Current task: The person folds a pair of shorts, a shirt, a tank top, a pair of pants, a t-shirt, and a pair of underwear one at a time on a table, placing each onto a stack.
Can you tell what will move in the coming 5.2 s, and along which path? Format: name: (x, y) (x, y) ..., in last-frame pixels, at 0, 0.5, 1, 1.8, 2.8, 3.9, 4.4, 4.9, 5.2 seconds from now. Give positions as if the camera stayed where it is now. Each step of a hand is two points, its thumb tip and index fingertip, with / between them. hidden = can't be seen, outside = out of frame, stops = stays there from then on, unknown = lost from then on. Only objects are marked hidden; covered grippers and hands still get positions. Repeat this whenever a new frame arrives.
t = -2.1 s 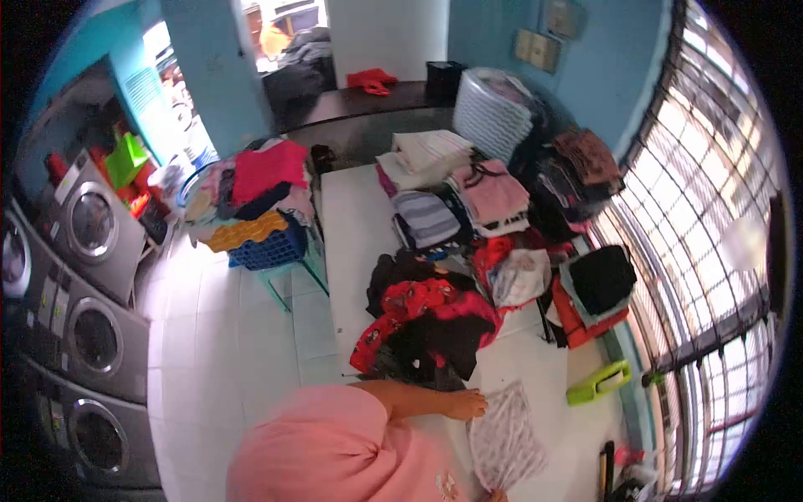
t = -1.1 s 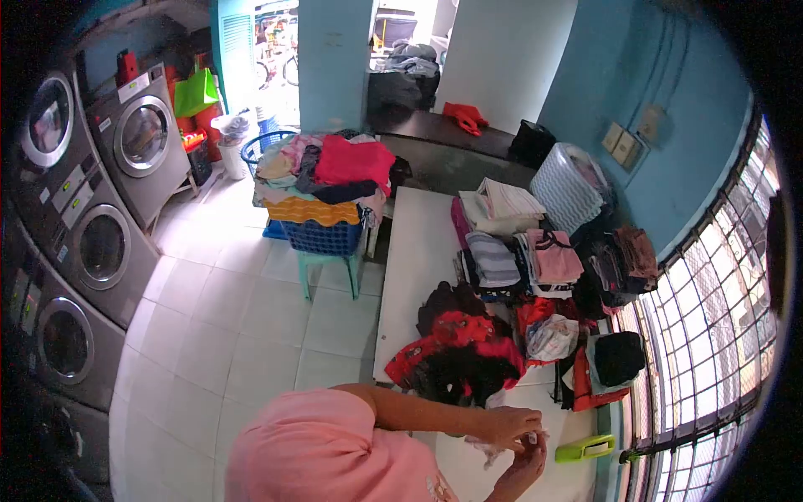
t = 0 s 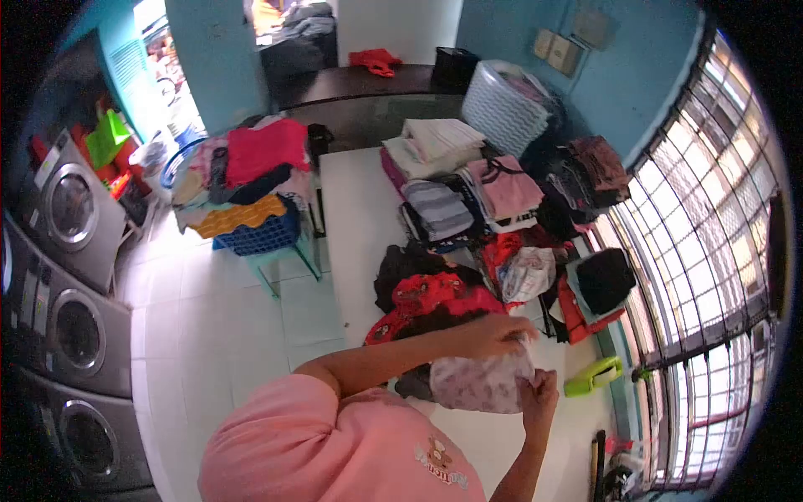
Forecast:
white patterned shorts: (483, 380) (486, 253) (440, 202) (455, 217) stops
red cartoon-print pants: (424, 299) (415, 301) (412, 306) (421, 297) (632, 332) (632, 393) (638, 393) (624, 397) (637, 415)
left hand: (519, 355)/(530, 343) (404, 275)/(408, 271) (394, 289)/(399, 285) (406, 298)/(413, 281) (658, 271)/(664, 275) (671, 354)/(682, 357) (666, 353)/(678, 347) (675, 366)/(687, 346) (677, 381)/(689, 367)
right hand: (520, 381)/(530, 377) (503, 246)/(504, 228) (440, 226)/(454, 218) (421, 299)/(426, 292) (698, 333)/(700, 315) (687, 392)/(691, 387) (674, 391)/(688, 382) (630, 417)/(628, 408) (593, 433)/(586, 425)

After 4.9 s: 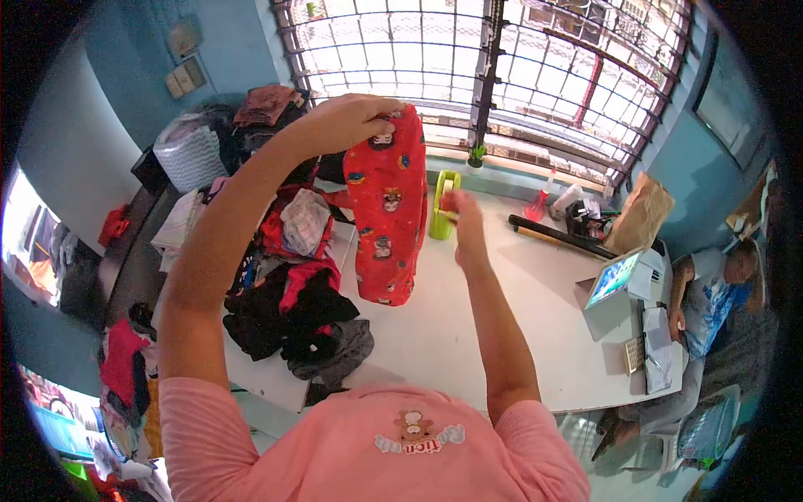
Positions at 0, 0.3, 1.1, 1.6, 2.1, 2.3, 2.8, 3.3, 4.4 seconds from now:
red cartoon-print pants: (388, 203) (404, 197) (376, 202) (417, 204) (463, 293) (458, 309) (461, 312) (453, 304) (426, 287)
left hand: (391, 129)/(392, 106) (396, 134)/(403, 112) (307, 144)/(311, 122) (442, 166)/(435, 140) (392, 270)/(387, 249) (371, 306)/(361, 293) (392, 306)/(375, 293) (393, 298)/(390, 297) (434, 282)/(426, 272)
right hand: (455, 195)/(445, 193) (452, 242)/(440, 245) (433, 183)/(419, 182) (458, 197)/(445, 192) (480, 244)/(484, 247) (505, 268)/(507, 268) (529, 323)/(542, 325) (517, 306)/(522, 297) (467, 300)/(466, 301)

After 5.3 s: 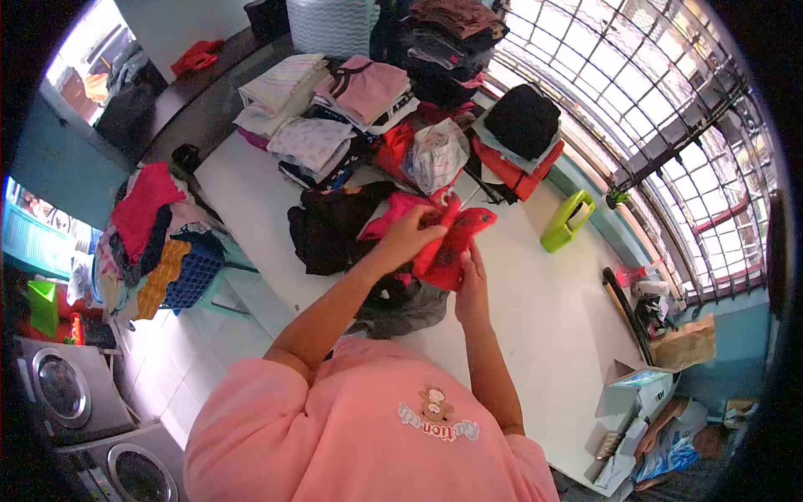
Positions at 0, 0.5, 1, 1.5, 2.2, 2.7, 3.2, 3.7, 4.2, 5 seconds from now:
red cartoon-print pants: (449, 245) (424, 210) (447, 155) (434, 135) (436, 151) (440, 146) (435, 144) (418, 146) (432, 153) (426, 147)
black tank top: (386, 286) (386, 286) (386, 286) (386, 286) (386, 286) (386, 286) (386, 286) (386, 286) (386, 286) (436, 215)
left hand: (443, 230)/(437, 216) (434, 212)/(427, 205) (443, 145)/(440, 137) (431, 122)/(430, 122) (422, 128)/(423, 132) (427, 123)/(420, 121) (421, 117)/(415, 110) (427, 152)/(428, 134) (434, 150)/(431, 128) (401, 222)/(407, 196)
right hand: (466, 252)/(463, 235) (420, 246)/(425, 231) (475, 194)/(468, 189) (435, 144)/(444, 123) (456, 155)/(461, 148) (449, 163)/(455, 155) (422, 154)/(436, 126) (408, 159)/(420, 136) (448, 170)/(454, 167) (531, 209)/(540, 211)

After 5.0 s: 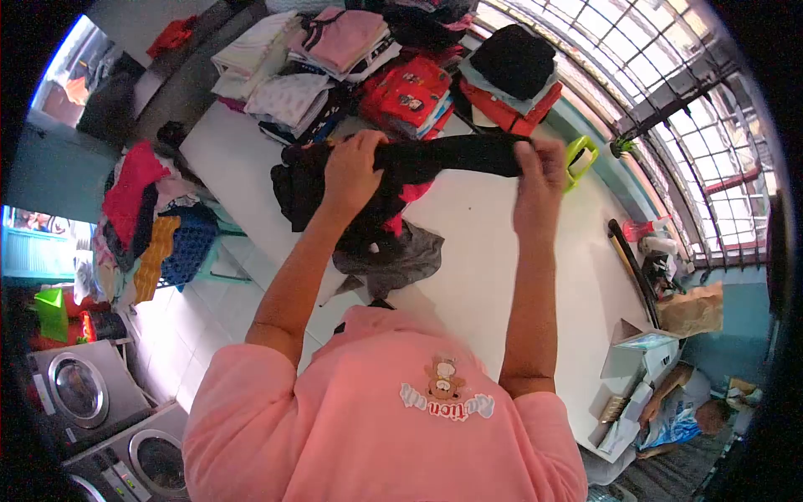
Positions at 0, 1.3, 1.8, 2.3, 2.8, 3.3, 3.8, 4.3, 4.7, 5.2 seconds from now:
black tank top: (420, 159) (577, 231) (546, 253) (540, 267) (535, 265) (580, 283) (673, 185) (675, 183) (678, 194) (697, 154)
left hand: (380, 167)/(382, 138) (512, 138)/(528, 137) (452, 229)/(464, 224) (490, 267)/(496, 262) (501, 290)/(507, 281) (626, 292)/(667, 236) unknown
right hand: (520, 145)/(531, 147) (666, 321)/(665, 319) (580, 356)/(578, 356) (537, 329)/(540, 328) (510, 321)/(515, 316) (640, 265)/(644, 259) (686, 276)/(692, 244) unknown

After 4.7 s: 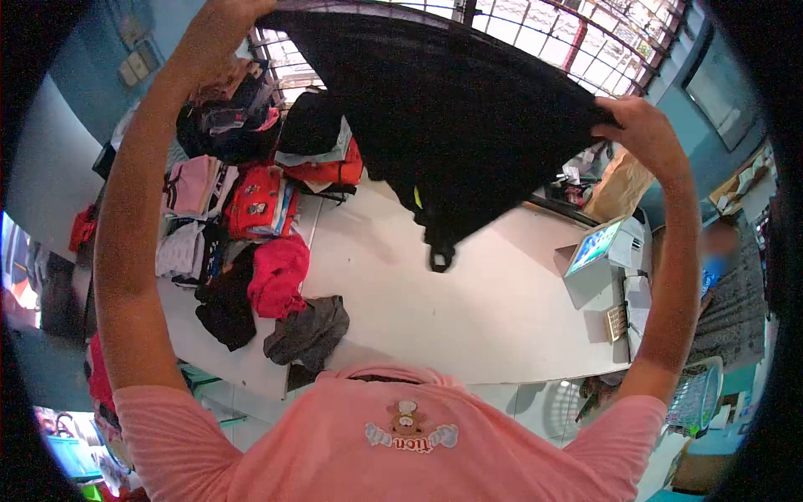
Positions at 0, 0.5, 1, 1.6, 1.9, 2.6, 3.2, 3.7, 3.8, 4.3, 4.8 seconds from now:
black tank top: (445, 119) (446, 71) (446, 113) (448, 114) (447, 112) (354, 98) (334, 219) (400, 197) (407, 184) (414, 126) (427, 166)
left hand: (270, 17)/(274, 5) outside outside (289, 31)/(292, 23) (273, 17)/(267, 7) (210, 52)/(210, 48) (231, 214)/(241, 183) (240, 176)/(264, 152) (241, 161)/(266, 140) (277, 85)/(292, 72) (285, 135)/(270, 116)
right hand: (591, 132)/(591, 109) (624, 71)/(626, 70) (636, 64)/(621, 44) (639, 73)/(632, 59) (635, 78)/(634, 81) outside (409, 137)/(399, 122) (488, 94)/(479, 94) (505, 91)/(498, 90) (557, 91)/(550, 77) (579, 171)/(585, 157)

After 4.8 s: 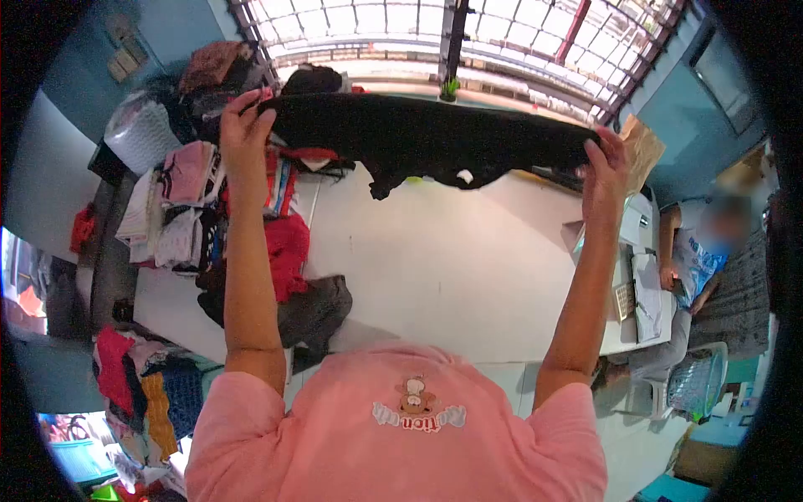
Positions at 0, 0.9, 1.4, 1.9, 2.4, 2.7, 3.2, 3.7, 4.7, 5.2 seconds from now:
black tank top: (424, 136) (426, 259) stops
left hand: (271, 112)/(255, 94) (359, 238)/(357, 233) (382, 290)/(384, 279) (404, 285)/(397, 281) (409, 271)/(411, 266) (409, 273)/(412, 264) (403, 269)/(406, 269) (402, 264)/(401, 263) (381, 293)/(381, 276) (416, 285)/(417, 278)
right hand: (589, 142)/(595, 128) (494, 256)/(493, 252) (447, 286)/(451, 285) (415, 290)/(414, 286) (413, 283)/(422, 276) (417, 278)/(422, 273) (417, 278)/(415, 276) (409, 275)/(413, 269) (462, 292)/(468, 295) (463, 283)/(470, 282)

